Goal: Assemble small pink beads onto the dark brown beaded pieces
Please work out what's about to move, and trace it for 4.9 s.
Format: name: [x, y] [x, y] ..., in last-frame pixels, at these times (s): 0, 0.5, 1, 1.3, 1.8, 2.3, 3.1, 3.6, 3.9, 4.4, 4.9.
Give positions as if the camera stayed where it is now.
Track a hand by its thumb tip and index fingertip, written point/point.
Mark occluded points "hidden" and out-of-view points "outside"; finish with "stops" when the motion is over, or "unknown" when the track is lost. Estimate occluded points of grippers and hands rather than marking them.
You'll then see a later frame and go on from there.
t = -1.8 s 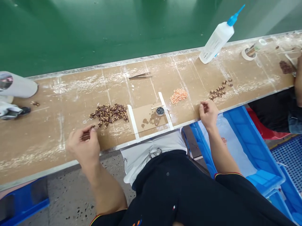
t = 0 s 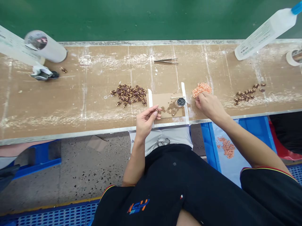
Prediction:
small pink bead: hidden hidden hidden hidden hidden hidden [191, 104] [185, 101] [184, 101] [183, 102] [178, 109]
left hand: [159, 112]/[159, 106] [157, 114]/[158, 108] [159, 114]/[159, 108] [159, 114]/[159, 108] [160, 114]/[160, 108] [159, 115]/[160, 108] [158, 115]/[160, 108] [158, 116]/[160, 109] [160, 116]/[161, 109] [159, 116]/[161, 109] [160, 118]/[162, 112]
right hand: [197, 101]/[196, 103] [199, 102]/[200, 103] [203, 103]/[205, 103] [204, 103]/[205, 103] [206, 102]/[206, 102] [203, 103]/[203, 103] [196, 107]/[197, 107] [190, 102]/[188, 105] [189, 101]/[188, 105] [188, 103]/[189, 104] [179, 109]/[181, 112]

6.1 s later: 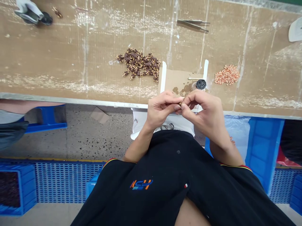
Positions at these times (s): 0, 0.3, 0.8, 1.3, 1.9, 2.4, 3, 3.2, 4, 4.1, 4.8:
dark brown and gold beaded piece: [181, 105] [179, 103] [179, 104] [174, 100] [174, 104] [174, 109] [167, 110] [167, 108] [161, 101] [162, 101] [231, 92]
left hand: [184, 107]/[182, 103] [183, 106]/[183, 101] [179, 104]/[182, 100] [176, 105]/[175, 98] [180, 113]/[180, 111] [186, 132]/[174, 124] [181, 140]/[163, 128] [177, 130]/[162, 122] [162, 97]/[153, 99] [162, 97]/[154, 98] [117, 81]/[119, 75]
right hand: [183, 106]/[185, 111] [182, 105]/[183, 111] [180, 107]/[174, 108] [176, 105]/[177, 101] [181, 112]/[183, 115] [178, 138]/[184, 132] [166, 150]/[177, 137] [166, 138]/[175, 127] [152, 104]/[164, 102] [154, 101]/[164, 102] unknown

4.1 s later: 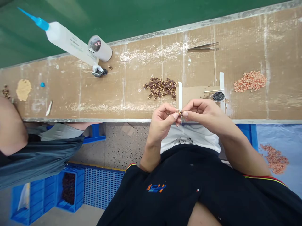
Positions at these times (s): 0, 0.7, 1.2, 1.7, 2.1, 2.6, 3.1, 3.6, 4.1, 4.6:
dark brown and gold beaded piece: [181, 113] [260, 96] outside stops
dark brown and gold beaded piece: hidden hidden [145, 99] [161, 106] [164, 106] [181, 102] [186, 103] stops
small pink bead: hidden hidden hidden hidden hidden hidden [246, 97] [224, 95] [221, 96] [220, 96]
left hand: [182, 114]/[175, 114] [144, 101]/[146, 97] [145, 101]/[145, 98] [160, 109]/[161, 104] [164, 107]/[166, 109] [181, 103]/[182, 100] [188, 103]/[189, 97] [187, 103]/[186, 99] [187, 105]/[187, 100] [185, 106]/[188, 100]

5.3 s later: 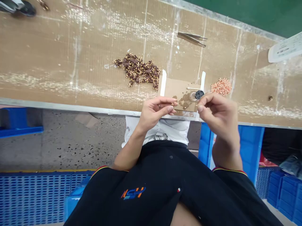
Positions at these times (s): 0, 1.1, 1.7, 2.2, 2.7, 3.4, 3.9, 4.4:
dark brown and gold beaded piece: [173, 105] [175, 112] [173, 113] [172, 112] [170, 113] [169, 113] [168, 110] [172, 111]
small pink bead: [197, 105] [180, 114] hidden hidden hidden hidden hidden hidden
left hand: [175, 107]/[175, 101] [182, 119]/[184, 110] [179, 120]/[184, 113] [180, 118]/[179, 113] [179, 116]/[174, 114] [178, 116]/[174, 115] [176, 114]/[174, 110] [178, 114]/[177, 110]
right hand: [194, 106]/[199, 111] [179, 116]/[183, 120] [175, 117]/[180, 121] [177, 119]/[178, 119] [171, 119]/[178, 120] [171, 118]/[177, 121] [173, 113]/[177, 119] [178, 114]/[179, 120]

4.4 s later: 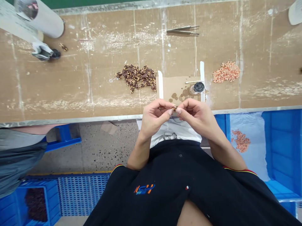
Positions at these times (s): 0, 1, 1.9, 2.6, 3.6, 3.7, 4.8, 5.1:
dark brown and gold beaded piece: [175, 109] [301, 70] stops
dark brown and gold beaded piece: hidden [135, 89] [142, 103] [144, 106] [157, 102] [156, 102] [155, 98] [155, 98]
small pink bead: hidden hidden hidden hidden [232, 89] [229, 91] [201, 88] [200, 89]
left hand: [175, 111]/[174, 107] [135, 92]/[135, 90] [139, 104]/[143, 106] [145, 105]/[146, 108] [159, 102]/[158, 99] [159, 102]/[158, 98] [155, 99]/[157, 93] [155, 100]/[157, 93]
right hand: [171, 111]/[178, 116] [230, 87]/[230, 89] [229, 85]/[230, 87] [227, 91]/[231, 93] [229, 93]/[234, 93] [226, 93]/[231, 95] [204, 89]/[204, 92] [204, 88]/[203, 92]

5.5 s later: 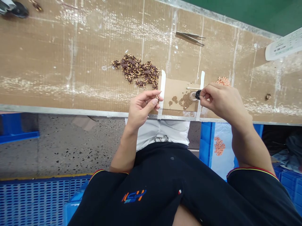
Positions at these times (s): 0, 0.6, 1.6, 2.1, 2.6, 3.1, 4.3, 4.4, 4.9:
dark brown and gold beaded piece: [158, 99] [172, 105] [186, 119] [184, 119] [184, 119] [179, 115] [185, 127] [184, 133] [184, 148]
small pink bead: [200, 96] [204, 104] [187, 119] [185, 119] hidden hidden hidden hidden hidden
left hand: [159, 100]/[160, 93] [176, 108]/[174, 102] [190, 122]/[187, 117] [188, 124]/[189, 116] [184, 121]/[192, 118] [181, 119]/[179, 112] [186, 130]/[180, 127] [187, 136]/[180, 132] [186, 151]/[180, 145]
right hand: [203, 97]/[203, 100] [203, 102]/[204, 110] [187, 119]/[191, 126] [185, 119]/[189, 126] [181, 121]/[184, 124] [182, 118]/[181, 118] [182, 136]/[185, 134] [182, 142]/[185, 139] [182, 158]/[183, 151]

